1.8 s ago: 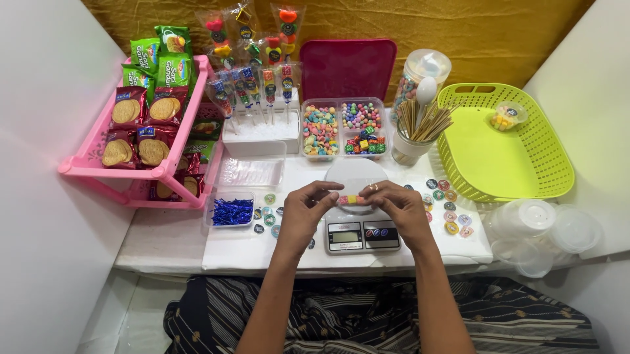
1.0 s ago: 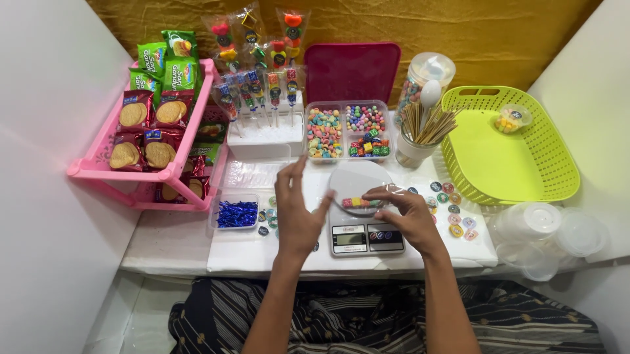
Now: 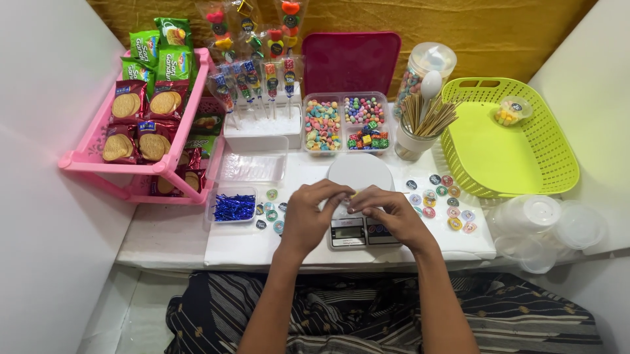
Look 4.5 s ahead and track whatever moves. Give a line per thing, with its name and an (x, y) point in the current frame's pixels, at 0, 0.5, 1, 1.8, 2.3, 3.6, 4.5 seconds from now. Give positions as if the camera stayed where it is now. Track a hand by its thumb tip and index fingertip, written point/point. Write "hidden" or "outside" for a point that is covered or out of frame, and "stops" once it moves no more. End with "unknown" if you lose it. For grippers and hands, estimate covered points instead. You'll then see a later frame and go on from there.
skewer with colorful dice beads: (356, 199) (356, 200) (360, 199) (363, 196) (368, 192) (361, 200) (361, 191)
clear plastic sleeve: (354, 200) (354, 199) (355, 201) (337, 201) (342, 201) (365, 201) (358, 188)
left hand: (345, 195)/(354, 193) (344, 195)/(354, 189) (334, 215)/(344, 180) (326, 213)/(327, 185) (334, 215)/(336, 187) (374, 214)/(379, 175) (329, 196)/(330, 184)
right hand: (361, 211)/(352, 215) (360, 209)/(353, 214) (361, 208)/(354, 198) (398, 200)/(396, 196) (403, 196)/(401, 194) (384, 196)/(382, 195) (404, 196)/(400, 190)

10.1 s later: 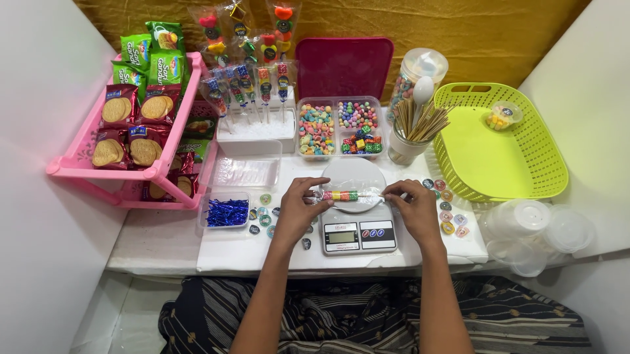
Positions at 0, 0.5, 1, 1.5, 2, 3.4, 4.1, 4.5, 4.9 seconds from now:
left hand: (335, 205)/(329, 181) (327, 205)/(326, 184) (326, 204)/(329, 184) (342, 202)/(346, 187) (341, 204)/(343, 182) (326, 198)/(326, 188) (331, 199)/(334, 186) (332, 199)/(334, 189) (339, 202)/(342, 191)

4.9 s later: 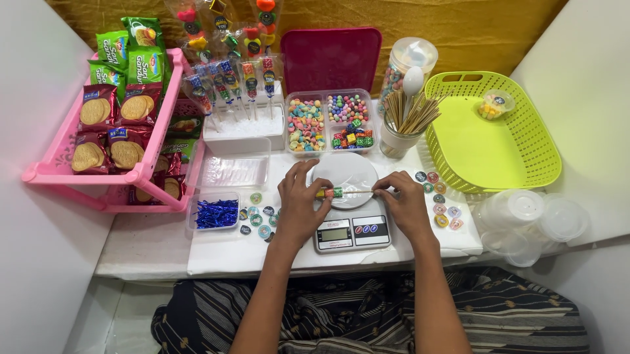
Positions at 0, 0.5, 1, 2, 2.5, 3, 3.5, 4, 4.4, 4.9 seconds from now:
left hand: (329, 197)/(332, 187) (331, 199)/(333, 184) (335, 198)/(335, 190) (305, 200)/(307, 179) (315, 203)/(315, 179) (323, 205)/(325, 178) (359, 214)/(356, 194) stops
right hand: (375, 191)/(373, 191) (375, 191)/(373, 190) (374, 192)/(372, 191) (382, 187)/(380, 185) (377, 189)/(376, 187) (378, 190)/(376, 183) (380, 186)/(379, 183) (424, 167)/(418, 164) (405, 168)/(398, 172) (378, 185)/(378, 179)

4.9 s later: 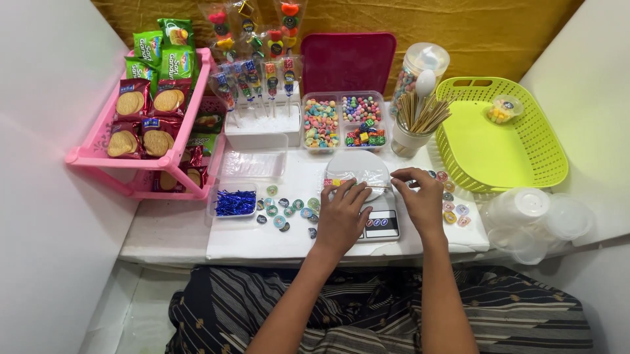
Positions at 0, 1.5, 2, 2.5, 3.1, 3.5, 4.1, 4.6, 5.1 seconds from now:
left hand: (370, 206)/(371, 189) (369, 207)/(370, 190) (369, 209)/(371, 191) (369, 208)/(371, 191) (368, 207)/(371, 191) (370, 208)/(372, 189) (361, 198)/(365, 177) (355, 200)/(359, 185) (354, 197)/(364, 185)

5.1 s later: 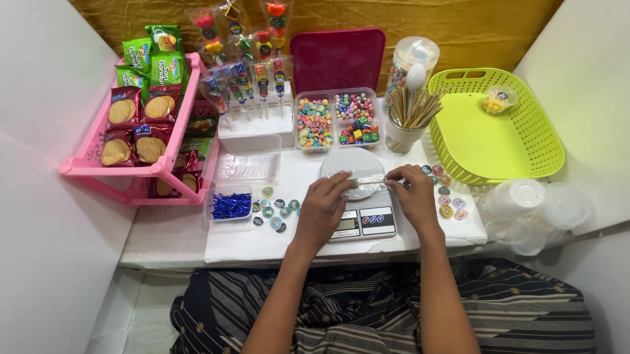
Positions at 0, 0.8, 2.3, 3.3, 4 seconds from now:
left hand: (346, 196)/(356, 183) (356, 204)/(360, 182) (353, 194)/(356, 191) stops
right hand: (387, 183)/(386, 181) (361, 197)/(360, 177) (373, 180)/(370, 170) (368, 183)/(365, 168) (367, 183)/(365, 169)

